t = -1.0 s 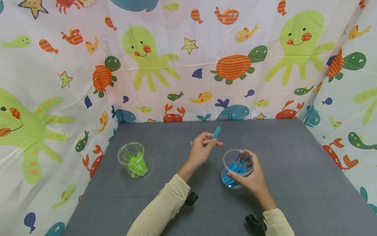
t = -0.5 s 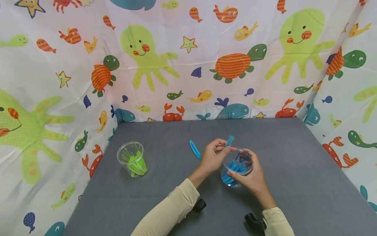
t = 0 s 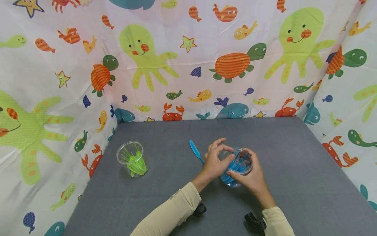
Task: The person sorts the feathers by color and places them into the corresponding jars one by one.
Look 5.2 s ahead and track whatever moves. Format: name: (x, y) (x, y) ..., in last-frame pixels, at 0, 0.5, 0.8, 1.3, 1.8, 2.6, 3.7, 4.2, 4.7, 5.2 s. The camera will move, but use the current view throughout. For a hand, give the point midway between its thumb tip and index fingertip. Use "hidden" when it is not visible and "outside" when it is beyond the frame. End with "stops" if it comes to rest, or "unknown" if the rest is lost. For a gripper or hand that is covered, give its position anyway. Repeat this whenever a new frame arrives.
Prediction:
blue plastic feather: (196, 151) (196, 151) (196, 151) (196, 151) (196, 153) (196, 153) (199, 148) (208, 141) (214, 137) (221, 135)
left hand: (234, 153) (227, 150) (217, 147) (205, 146) (200, 144) (197, 146) (200, 148) (211, 144) (218, 139) (225, 138)

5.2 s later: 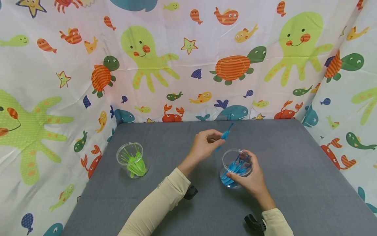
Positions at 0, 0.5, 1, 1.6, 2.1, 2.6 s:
blue plastic feather: (224, 136) (236, 141) hidden hidden hidden hidden
left hand: (226, 139) (235, 145) (235, 147) (221, 144) (184, 135) (141, 141)

